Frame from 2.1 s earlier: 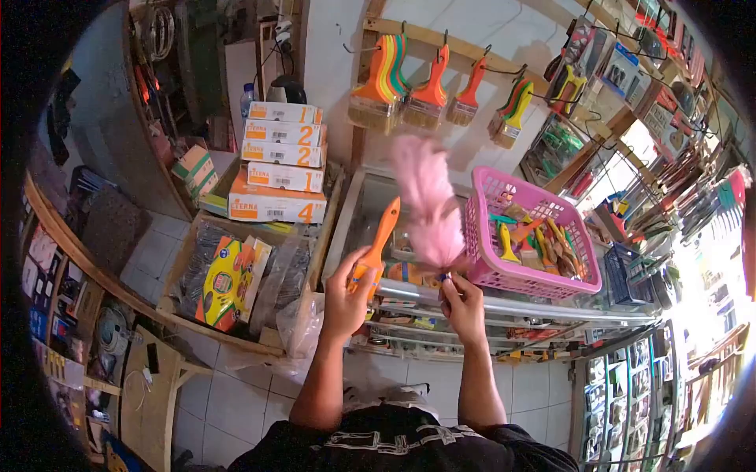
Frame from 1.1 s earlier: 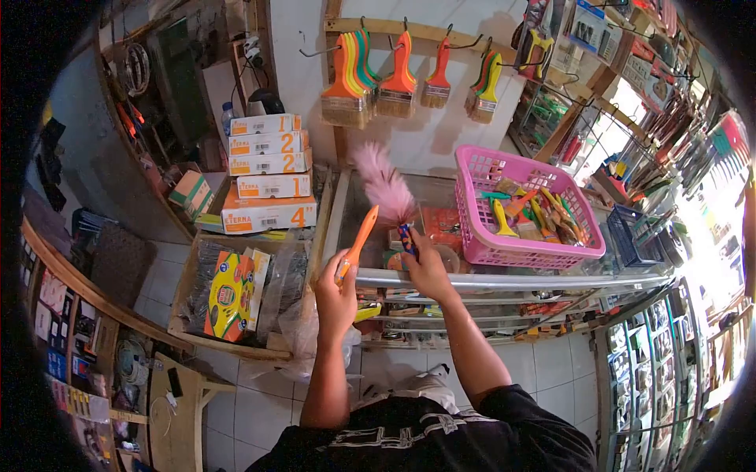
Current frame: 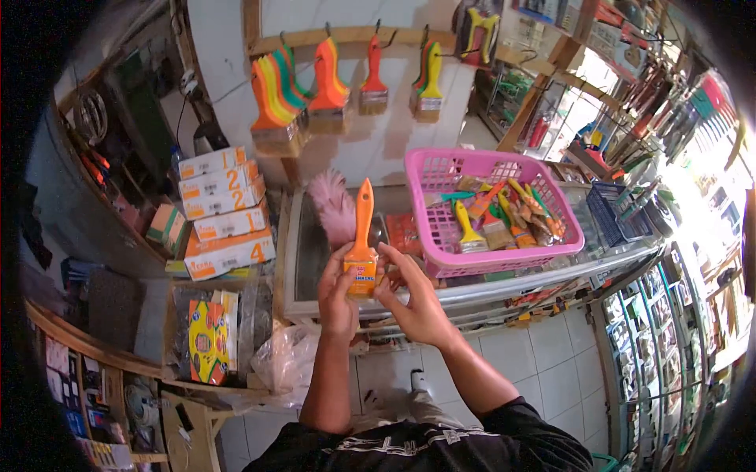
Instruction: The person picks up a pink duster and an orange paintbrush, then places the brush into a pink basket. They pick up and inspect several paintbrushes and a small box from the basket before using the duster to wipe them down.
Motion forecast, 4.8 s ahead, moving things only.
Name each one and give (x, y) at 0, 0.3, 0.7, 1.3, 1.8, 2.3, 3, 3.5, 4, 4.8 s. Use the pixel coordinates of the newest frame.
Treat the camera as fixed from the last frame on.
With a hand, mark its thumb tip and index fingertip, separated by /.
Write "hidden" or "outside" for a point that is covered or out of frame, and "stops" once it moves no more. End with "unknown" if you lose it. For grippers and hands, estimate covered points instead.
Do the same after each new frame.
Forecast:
orange paintbrush: (361, 244) (418, 199) (473, 158) (496, 99) (495, 95) (491, 95) (478, 103) (441, 95) (431, 94) (430, 92)
left hand: (353, 268)/(357, 243) (412, 230)/(407, 201) (483, 189)/(469, 159) (507, 119)/(493, 69) (511, 110)/(484, 45) (506, 103)/(478, 50) (490, 121)/(466, 60) (445, 108)/(438, 61) (421, 128)/(420, 78) (463, 203)/(472, 194)
right hand: (380, 294)/(382, 247) (432, 269)/(439, 198) (497, 212)/(504, 146) (520, 149)/(525, 74) (526, 144)/(512, 71) (519, 130)/(502, 70) (491, 149)/(491, 77) (445, 135)/(454, 76) (446, 148)/(451, 90) (504, 226)/(484, 205)

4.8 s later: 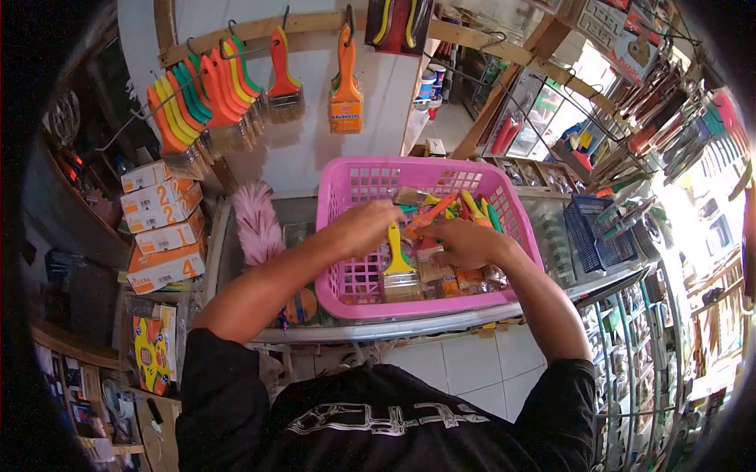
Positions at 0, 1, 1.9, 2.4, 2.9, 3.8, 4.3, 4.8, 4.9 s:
wide yellow paintbrush: (399, 267) (400, 266) (414, 222) (415, 204) (411, 203) (232, 282) (220, 310) (236, 297) (245, 294)
left hand: (386, 229)/(401, 218) (367, 264)/(390, 247) (402, 230)/(409, 204) (401, 217)/(404, 193) (396, 205)/(405, 186) (194, 269)/(213, 236) (171, 277)/(184, 240) (222, 327)/(202, 252) (243, 344)/(226, 271)
right hand: (435, 262)/(413, 232) (397, 248)/(393, 234) (424, 174)/(424, 155) (434, 168)/(440, 151) (441, 204)/(418, 182) (240, 330)/(252, 316) (229, 350)/(232, 347) (237, 329)/(238, 329) (243, 324)/(242, 324)

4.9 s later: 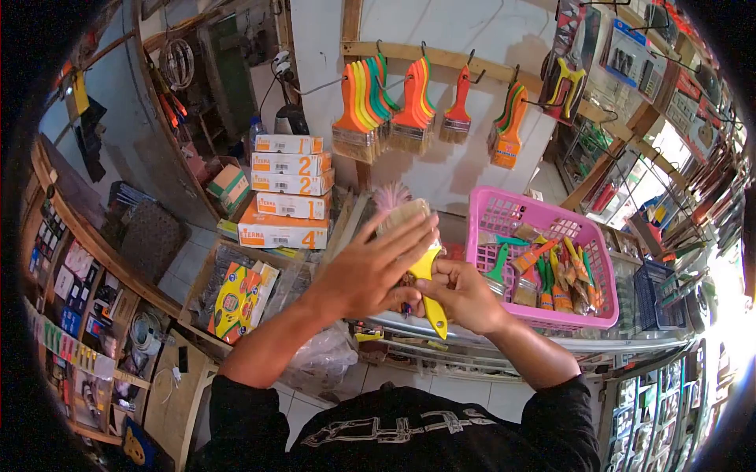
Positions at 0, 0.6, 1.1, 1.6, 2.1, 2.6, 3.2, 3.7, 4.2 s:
pink feather duster: (391, 197) (391, 197) (381, 234) (339, 262) (308, 300) (327, 255) (313, 246) (352, 257) (336, 273)
wide yellow paintbrush: (423, 262) (379, 269) (324, 269) (317, 278) (339, 260) (321, 286) (310, 278) (328, 271) (320, 305)
left hand: (425, 298)/(433, 234) (381, 308)/(374, 278) (317, 302)/(320, 282) (305, 298)/(318, 284) (316, 296)/(325, 282) (316, 285)/(329, 280) (307, 276)/(318, 270) (315, 293)/(329, 279) (314, 298)/(329, 282)
right hand: (419, 284)/(412, 286) (374, 291)/(377, 292) (390, 281)/(408, 263) (384, 342)/(389, 320) (378, 349)/(387, 329) (382, 323)/(389, 301) (377, 307)/(382, 286) (390, 343)/(400, 326) (384, 351)/(392, 334)

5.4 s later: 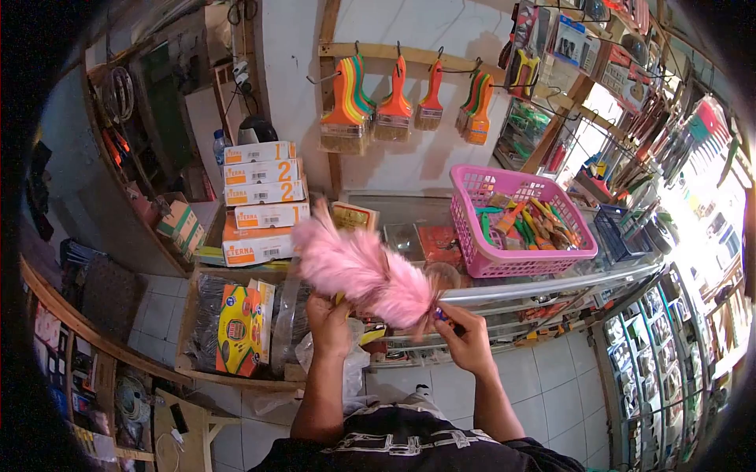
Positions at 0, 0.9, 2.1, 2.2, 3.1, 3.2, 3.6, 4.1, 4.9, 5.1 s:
pink feather duster: (367, 274) (353, 287) (390, 221) (360, 273) (369, 227) (384, 216) (419, 194) (372, 253) (381, 242) (348, 275)
wide yellow paintbrush: (353, 222) (371, 242) (364, 267) (375, 235) (386, 305) (385, 301) (390, 269) (358, 290) (369, 289) (378, 233)
left hand: (350, 286)/(341, 268) (364, 296)/(356, 275) (365, 298)/(359, 280) (362, 298)/(355, 279) (361, 278)/(346, 260) (365, 272)/(354, 256) (395, 293)/(394, 280) (359, 295)/(362, 278) (374, 307)/(376, 286) (375, 307)/(377, 289)
right hand: (437, 324)/(439, 305) (431, 319)/(432, 299) (440, 295)/(443, 278) (437, 305)/(438, 286) (409, 325)/(410, 287) (408, 319)/(409, 287) (406, 296)/(412, 282) (433, 313)/(436, 292) (442, 303)/(447, 287) (429, 309)/(432, 290)

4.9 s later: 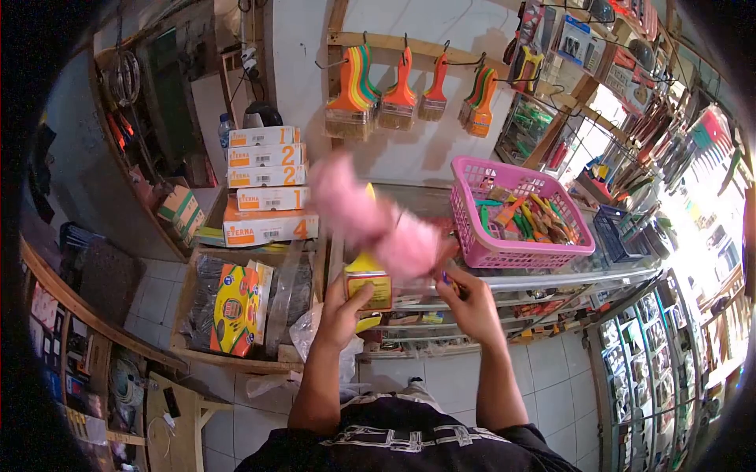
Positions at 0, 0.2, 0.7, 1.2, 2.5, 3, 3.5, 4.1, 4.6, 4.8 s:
pink feather duster: (380, 224) (346, 254) (340, 282) (376, 233) (342, 285) (339, 299) (350, 231) (369, 236) (450, 157) (484, 137)
wide yellow paintbrush: (366, 269) (377, 215) (357, 224) (360, 269) (338, 225) (334, 237) (313, 255) (380, 192) (407, 216) (432, 230)
left hand: (370, 287)/(373, 267) (372, 288)/(374, 270) (352, 284)/(349, 262) (359, 280)/(364, 260) (311, 280)/(331, 266) (343, 274)/(363, 285) (322, 273)/(319, 261) (341, 250)/(341, 215) (386, 241)/(409, 211) (408, 256)/(433, 230)
right hand: (438, 287)/(443, 272) (424, 291)/(429, 274) (428, 308)/(428, 290) (438, 295)/(443, 276) (415, 314)/(411, 297) (419, 318)/(414, 296) (416, 293)/(418, 277) (463, 270)/(459, 251) (490, 237)/(487, 236) (480, 221)/(473, 221)

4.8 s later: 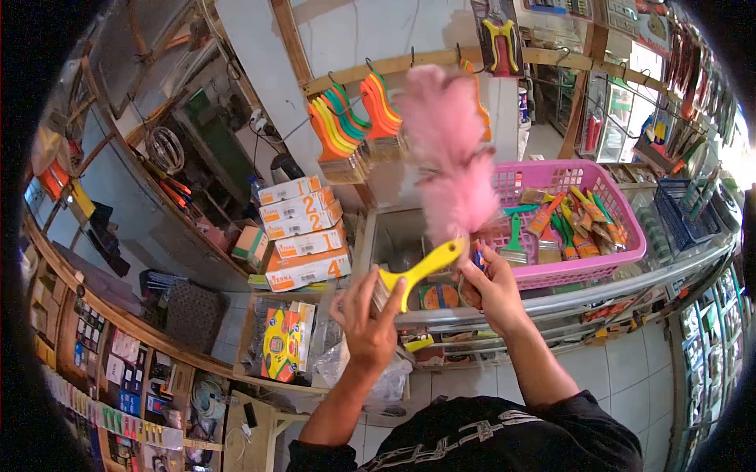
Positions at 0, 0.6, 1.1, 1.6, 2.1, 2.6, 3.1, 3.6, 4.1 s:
pink feather duster: (451, 159) (488, 151) (424, 163) (398, 220) (383, 251) (368, 265) (377, 251) (375, 278) (369, 278)
wide yellow paintbrush: (404, 280) (421, 299) (394, 292) (375, 281) (364, 287) (350, 295) (354, 289) (354, 305) (364, 303)
left hand: (383, 308)/(401, 282) (399, 321)/(351, 281) (384, 310)/(395, 289) (362, 300)/(365, 276) (357, 303)/(363, 280) (341, 309)/(349, 288) (350, 303)/(352, 286) (358, 315)/(350, 296) (357, 311)/(360, 298)
right hand: (458, 262)/(457, 260) (451, 249)/(464, 245) (456, 267)/(458, 277) (471, 296)/(474, 287) (457, 304)/(459, 294) (444, 311)/(446, 302) (442, 308)/(448, 302) (442, 315)/(445, 310) (434, 304)/(436, 307)

